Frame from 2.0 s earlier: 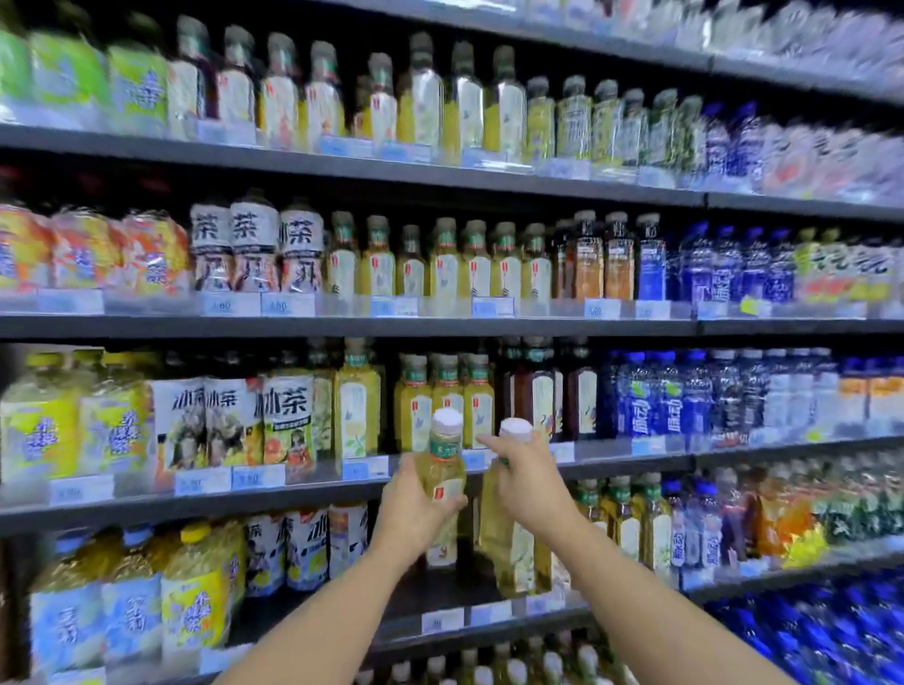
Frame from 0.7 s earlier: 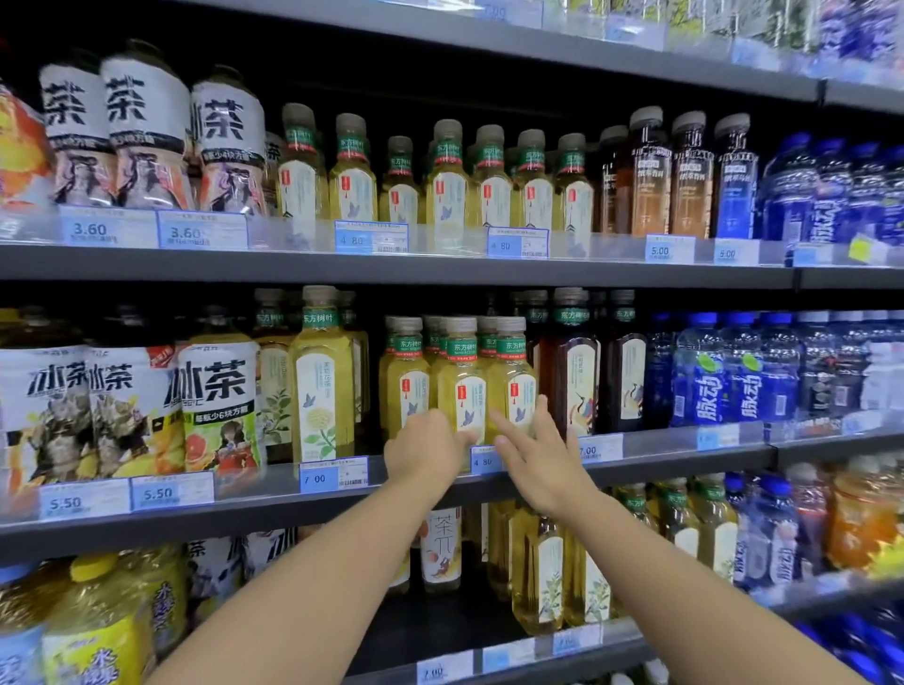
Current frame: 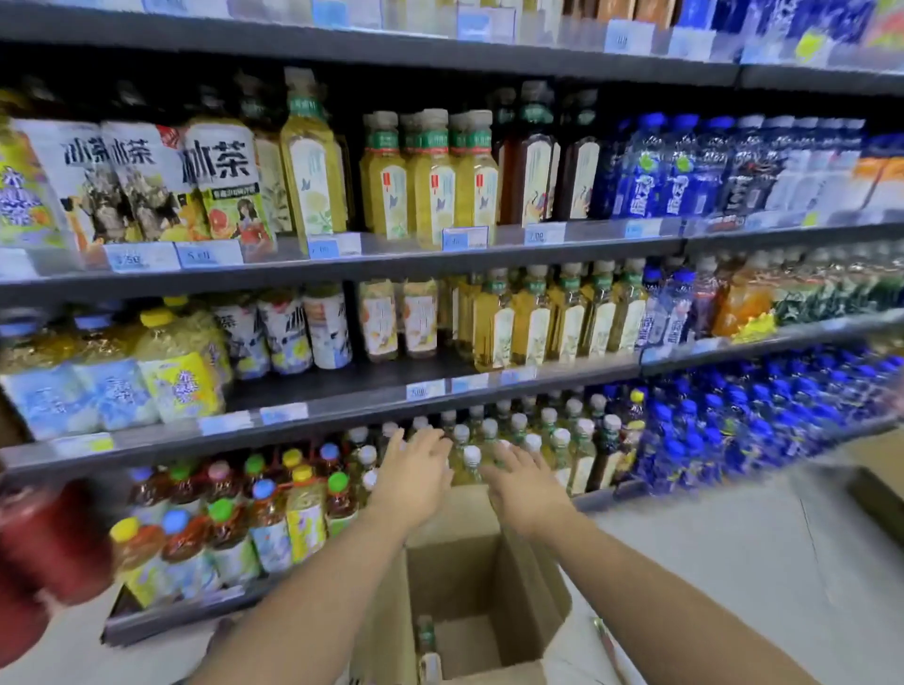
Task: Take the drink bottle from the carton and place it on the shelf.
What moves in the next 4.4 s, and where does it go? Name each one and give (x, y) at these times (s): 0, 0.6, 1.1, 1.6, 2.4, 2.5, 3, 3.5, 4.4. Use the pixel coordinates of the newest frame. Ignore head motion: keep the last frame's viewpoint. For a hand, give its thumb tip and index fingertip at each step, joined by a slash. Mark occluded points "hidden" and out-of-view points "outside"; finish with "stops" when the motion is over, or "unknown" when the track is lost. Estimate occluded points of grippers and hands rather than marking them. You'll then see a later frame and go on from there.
yellow tea bottle with white cap and green neck band: (428, 655) (428, 655) (428, 637) (431, 643) (465, 574) (467, 551) (423, 303) (388, 149) (393, 175)
left hand: (448, 467)/(449, 438) (420, 630)/(401, 556) (421, 622)/(402, 563) (421, 635)/(404, 566) (441, 606)/(428, 555) (476, 598)/(459, 533) (446, 333)/(425, 293) (414, 172)/(383, 122) (387, 221)/(379, 202)
right hand: (493, 486)/(483, 462) (445, 657)/(447, 652) (425, 634)/(421, 641) (422, 636)/(422, 637) (452, 559)/(453, 528) (454, 538)/(459, 510) (419, 312)/(416, 269) (436, 213)/(436, 198) (435, 260)/(432, 256)

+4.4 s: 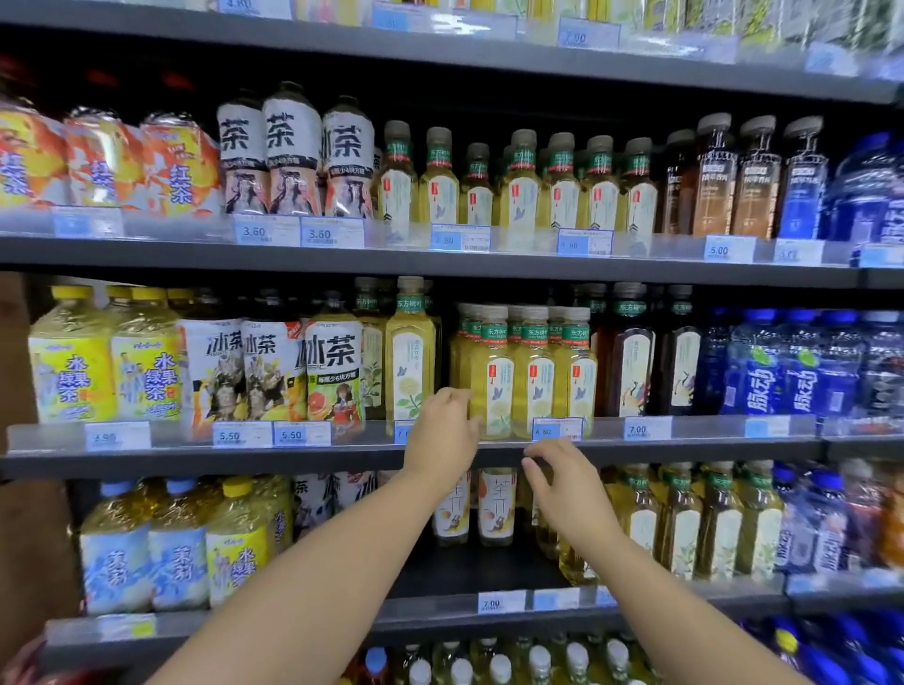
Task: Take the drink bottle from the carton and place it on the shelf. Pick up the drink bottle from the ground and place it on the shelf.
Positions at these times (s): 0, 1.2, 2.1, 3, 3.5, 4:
left hand: (478, 413)/(470, 391) outside outside outside outside outside
right hand: (527, 459)/(523, 452) outside outside outside outside outside

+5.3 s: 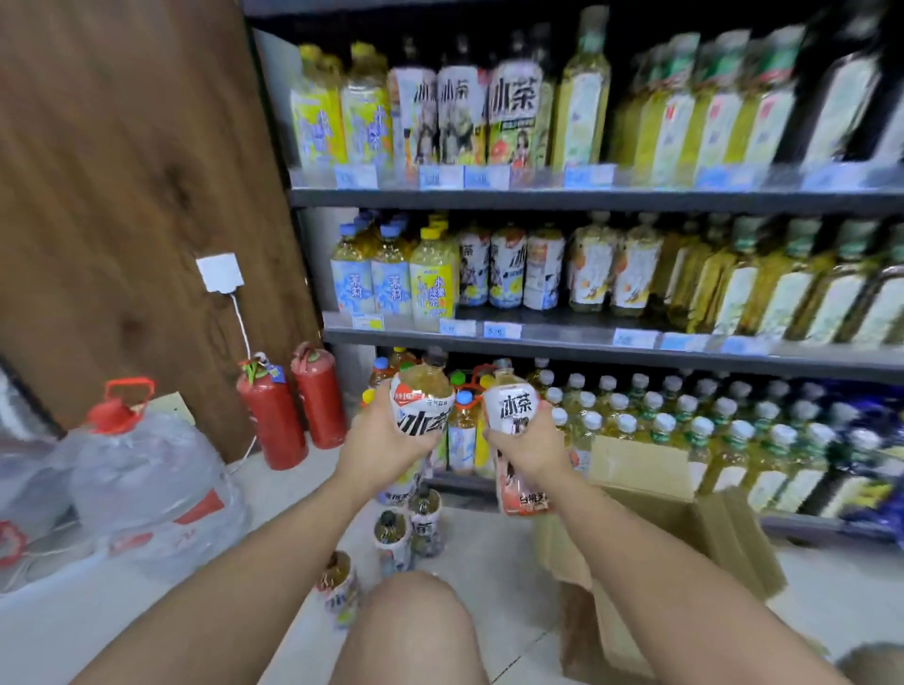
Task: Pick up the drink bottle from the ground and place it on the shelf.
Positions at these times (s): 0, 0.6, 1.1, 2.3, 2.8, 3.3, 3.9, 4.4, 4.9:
iced tea bottle with black cap and lemon label: (415, 424) (497, 322) (506, 276) stops
iced tea bottle with black cap and pink label: (516, 441) (593, 314) (561, 274) (547, 281) stops
iced tea bottle with black cap and blue character label: (393, 541) (393, 541) (393, 541) (393, 541) (393, 541) (393, 541) (394, 536) (393, 521) (413, 415)
iced tea bottle with black cap and lemon label: (425, 520) (425, 520) (425, 520) (425, 520) (425, 520) (425, 520) (426, 514) (441, 506) (480, 400)
left hand: (443, 437)/(413, 387) (534, 299)/(499, 278) (531, 255)/(512, 260) (505, 302)/(492, 300) (433, 315)/(435, 329) (348, 467)/(350, 469) (412, 543)/(378, 516) (410, 522)/(381, 501) (431, 420)/(408, 383)
right hand: (487, 434)/(524, 419) (559, 291)/(606, 278) (535, 255)/(556, 261) (539, 310)/(560, 304) (512, 308)/(524, 320) (431, 465)/(435, 465) (412, 525)/(424, 493) (425, 507)/(436, 474) (463, 402)/(481, 363)

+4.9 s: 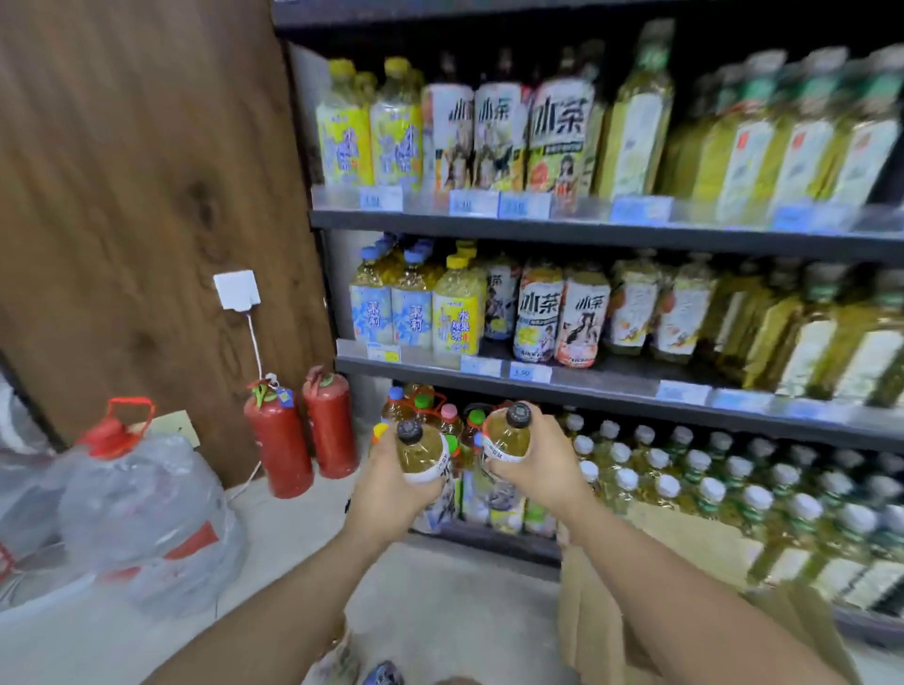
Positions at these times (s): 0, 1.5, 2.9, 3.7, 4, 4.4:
iced tea bottle with black cap and blue character label: (425, 473) (515, 306) (500, 300) stops
iced tea bottle with black cap and lemon label: (503, 455) (613, 325) (608, 324) stops
left hand: (446, 481)/(422, 433) (526, 310)/(503, 274) (503, 331)/(486, 317) (575, 332)/(581, 327) (556, 335)/(574, 327) (580, 356)/(579, 332)
right hand: (484, 461)/(507, 414) (592, 326)/(637, 299) (597, 336)/(619, 311) (593, 349)/(614, 322) (589, 350)/(602, 323) (595, 353)/(602, 325)

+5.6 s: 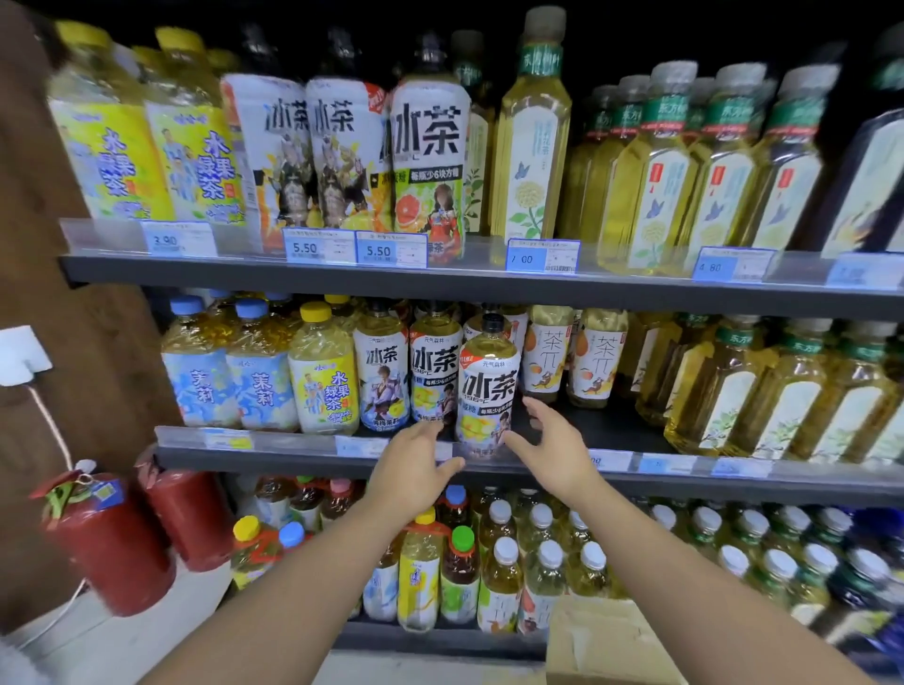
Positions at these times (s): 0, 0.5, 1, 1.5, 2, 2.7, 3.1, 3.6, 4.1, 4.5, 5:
iced tea bottle with black cap and blue character label: hidden outside outside outside outside outside outside outside (399, 380) (406, 383) (411, 392)
iced tea bottle with black cap and blue character label: hidden hidden outside outside outside outside outside outside (295, 413) (345, 362) (343, 366)
left hand: (462, 457)/(438, 418) outside outside outside outside outside outside outside/(224, 678) (367, 417)/(293, 379) (395, 366)/(333, 339) (392, 365)/(325, 345)
right hand: (502, 433)/(526, 397) (372, 672)/(384, 640) outside outside outside outside outside (427, 547)/(468, 580) (436, 347)/(442, 327) (428, 348)/(423, 327) (402, 375)/(442, 346)

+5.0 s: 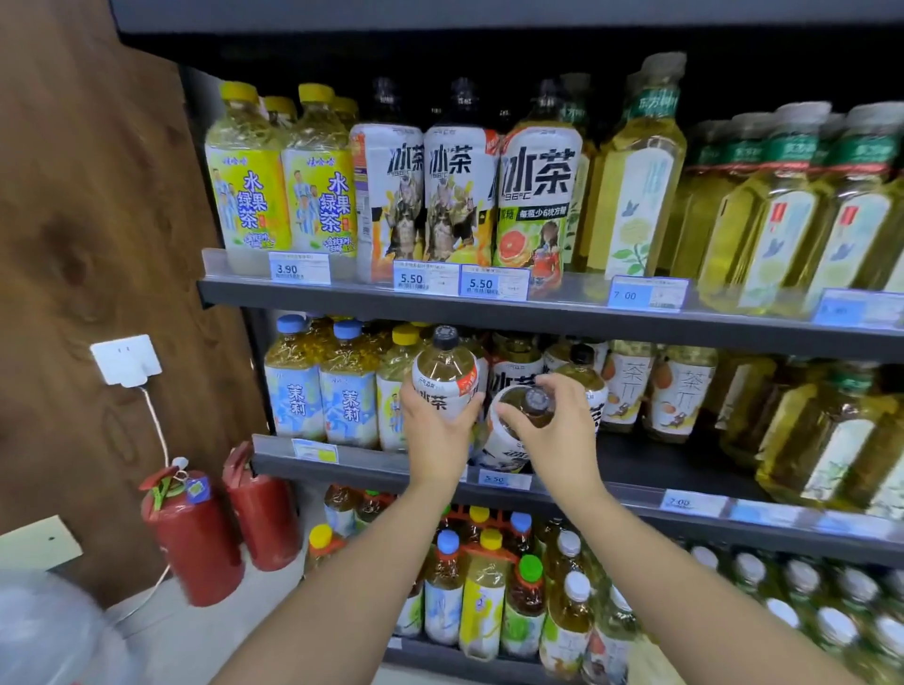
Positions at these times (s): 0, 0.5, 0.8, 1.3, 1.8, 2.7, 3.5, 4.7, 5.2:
iced tea bottle with black cap and lemon label: (581, 403) (581, 403) (581, 403) (582, 405) (584, 407) (582, 417) (566, 412) (576, 425) (576, 425)
iced tea bottle with black cap and blue character label: (444, 393) (446, 390) (454, 390) (457, 388) (466, 388) (467, 398) (454, 402) (453, 420) (453, 420)
left hand: (483, 392)/(418, 368) (480, 400)/(418, 366) (475, 432)/(437, 405) (478, 431)/(433, 403) (489, 426)/(441, 400) (478, 433)/(457, 448) (472, 430)/(436, 439) outside/(563, 677) outside
right hand: (498, 404)/(536, 377) (486, 412)/(543, 364) (496, 402)/(545, 362) (505, 427)/(563, 375) (504, 424)/(554, 374) (622, 374)/(589, 384) (604, 376)/(567, 385) (671, 665)/(667, 592) outside

